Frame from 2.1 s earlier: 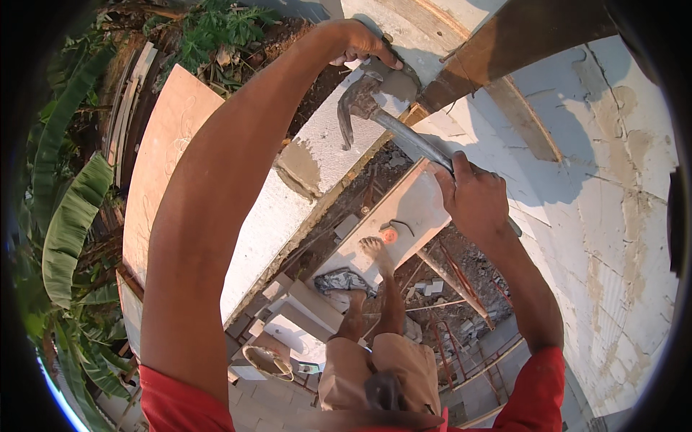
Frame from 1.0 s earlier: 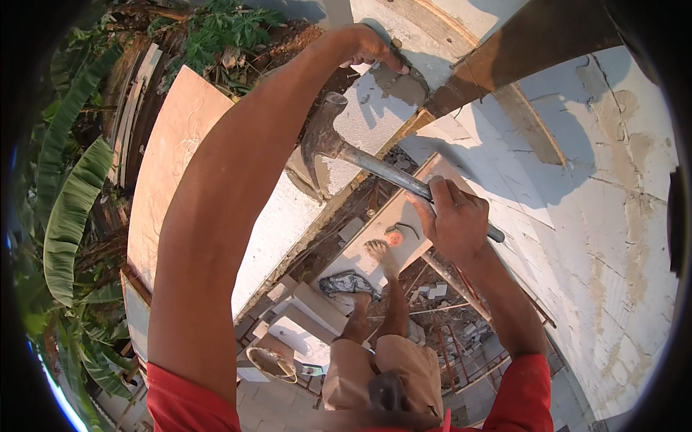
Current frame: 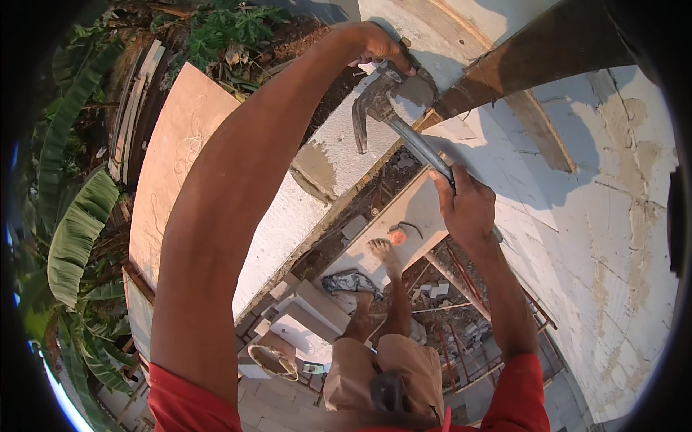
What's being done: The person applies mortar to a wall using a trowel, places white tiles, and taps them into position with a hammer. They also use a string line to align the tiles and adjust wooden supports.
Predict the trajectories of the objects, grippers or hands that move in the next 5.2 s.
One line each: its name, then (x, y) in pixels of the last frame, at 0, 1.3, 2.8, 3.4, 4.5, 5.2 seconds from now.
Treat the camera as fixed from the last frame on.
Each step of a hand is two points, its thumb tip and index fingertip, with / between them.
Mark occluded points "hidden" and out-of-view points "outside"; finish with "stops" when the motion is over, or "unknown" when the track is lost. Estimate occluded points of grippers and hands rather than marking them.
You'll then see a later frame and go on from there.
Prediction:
metal claw hammer: (414, 140) (435, 252) (427, 268) (438, 322) outside (193, 390)
left hand: (415, 81)/(394, 57) (400, 84)/(389, 78) (392, 100)/(381, 93) (349, 376)/(344, 366) outside/(379, 429) (372, 428)/(383, 423)
right hand: (427, 186)/(445, 183) (448, 285)/(461, 277) (441, 301)/(452, 300) (446, 342)/(456, 350) (280, 354)/(293, 333) (220, 307)/(219, 297)

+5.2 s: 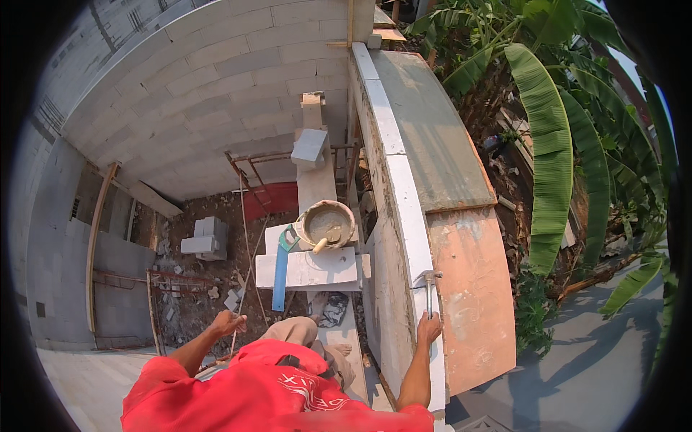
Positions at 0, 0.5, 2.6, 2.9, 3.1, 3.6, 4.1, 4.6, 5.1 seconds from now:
metal claw hammer: (429, 300) (432, 290) (439, 332) stops
right hand: (426, 312)/(431, 317) (426, 307)/(432, 306) (354, 394)/(360, 394) (344, 389)/(350, 389) (331, 394)/(335, 395) (357, 424)/(357, 424) outside stops

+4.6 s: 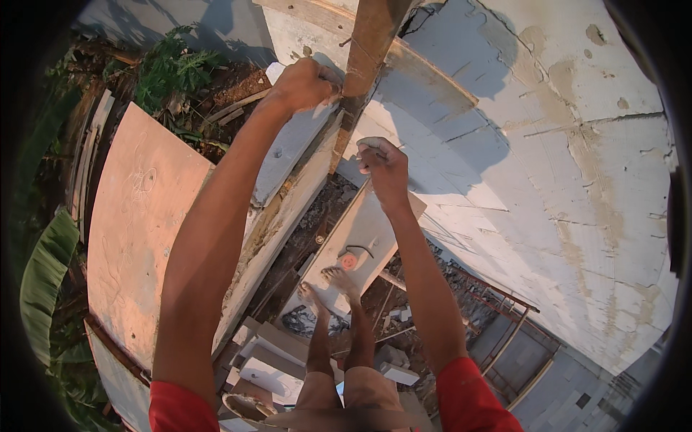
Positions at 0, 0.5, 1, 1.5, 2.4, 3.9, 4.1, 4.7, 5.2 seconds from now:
left hand: (334, 89)/(333, 89) (335, 88)/(329, 92) (348, 106)/(334, 108) (333, 89)/(329, 84) (355, 124)/(353, 126) (347, 79)/(341, 73) (351, 73)/(343, 69) (325, 76)/(318, 72) (221, 75)/(222, 78)
right hand: (362, 147)/(357, 146) (357, 146)/(353, 144) (364, 126)/(353, 128) (387, 95)/(384, 96) (368, 112)/(358, 117) (396, 77)/(401, 81) (381, 79)/(390, 83) (396, 97)/(394, 101) (437, 116)/(428, 113)

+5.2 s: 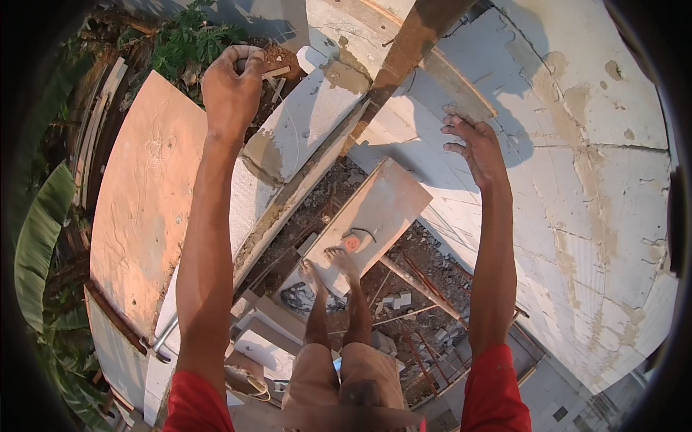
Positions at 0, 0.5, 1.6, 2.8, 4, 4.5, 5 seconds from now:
thin white string line: hidden (369, 2) (332, 217) (355, 246) (256, 133) (265, 111) (325, 141)
left hand: (260, 53)/(259, 56) (339, 14)/(330, 3) (445, 70)/(394, 35) (458, 65)/(426, 26) (444, 49)/(416, 21) (453, 42)/(419, 8) (462, 45)/(428, 1)
right hand: (457, 117)/(448, 113) (511, 61)/(504, 49) (493, 52)/(489, 48) (480, 45)/(484, 52) (456, 33)/(478, 49) (467, 28)/(487, 39) (480, 27)/(502, 49)

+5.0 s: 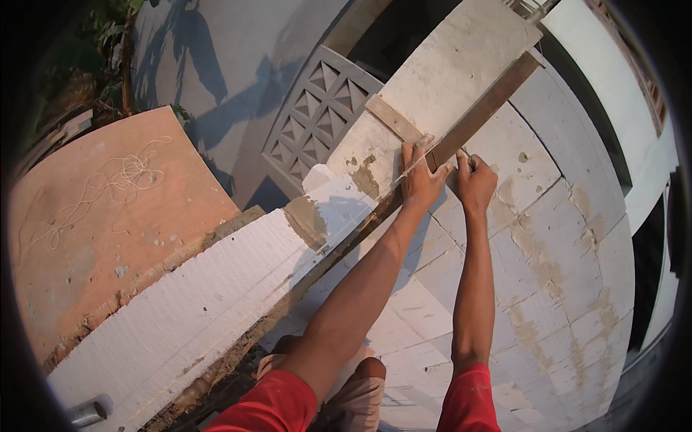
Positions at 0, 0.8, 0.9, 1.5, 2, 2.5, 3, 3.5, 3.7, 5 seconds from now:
thin white string line: (314, 259) (344, 303) (356, 314) (371, 310) (378, 308) (377, 305) (324, 286) (278, 249) (273, 231) (241, 180)
right hand: (460, 153)/(467, 168) (471, 163)/(476, 167) (472, 163)/(476, 168) (474, 162)/(478, 173) (473, 166)/(478, 175) (474, 169)/(478, 176) (445, 124)/(445, 123) (446, 111)/(445, 111) (441, 119)/(444, 122) (470, 148)/(465, 143)

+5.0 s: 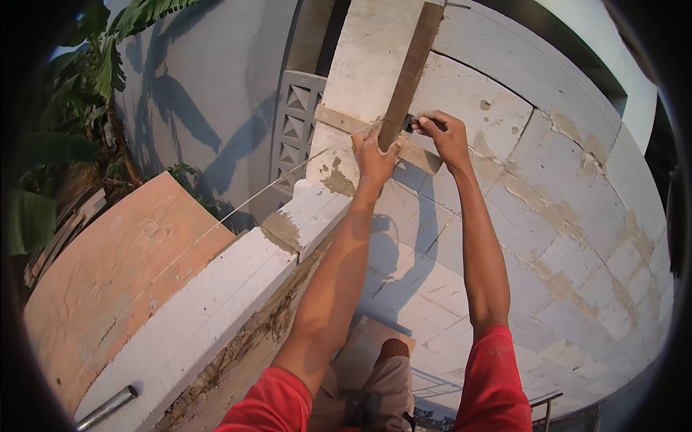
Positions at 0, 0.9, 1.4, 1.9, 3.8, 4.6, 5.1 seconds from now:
orange tape measure: hidden hidden (358, 389) (358, 389) hidden outside outside
thin white string line: (232, 213) (225, 155) hidden hidden hidden hidden hidden
left hand: (399, 145)/(380, 124) (398, 139)/(376, 117) (397, 132)/(386, 110) (399, 137)/(382, 116) outside unknown
right hand: (421, 117)/(417, 115) (392, 93)/(398, 73) unknown

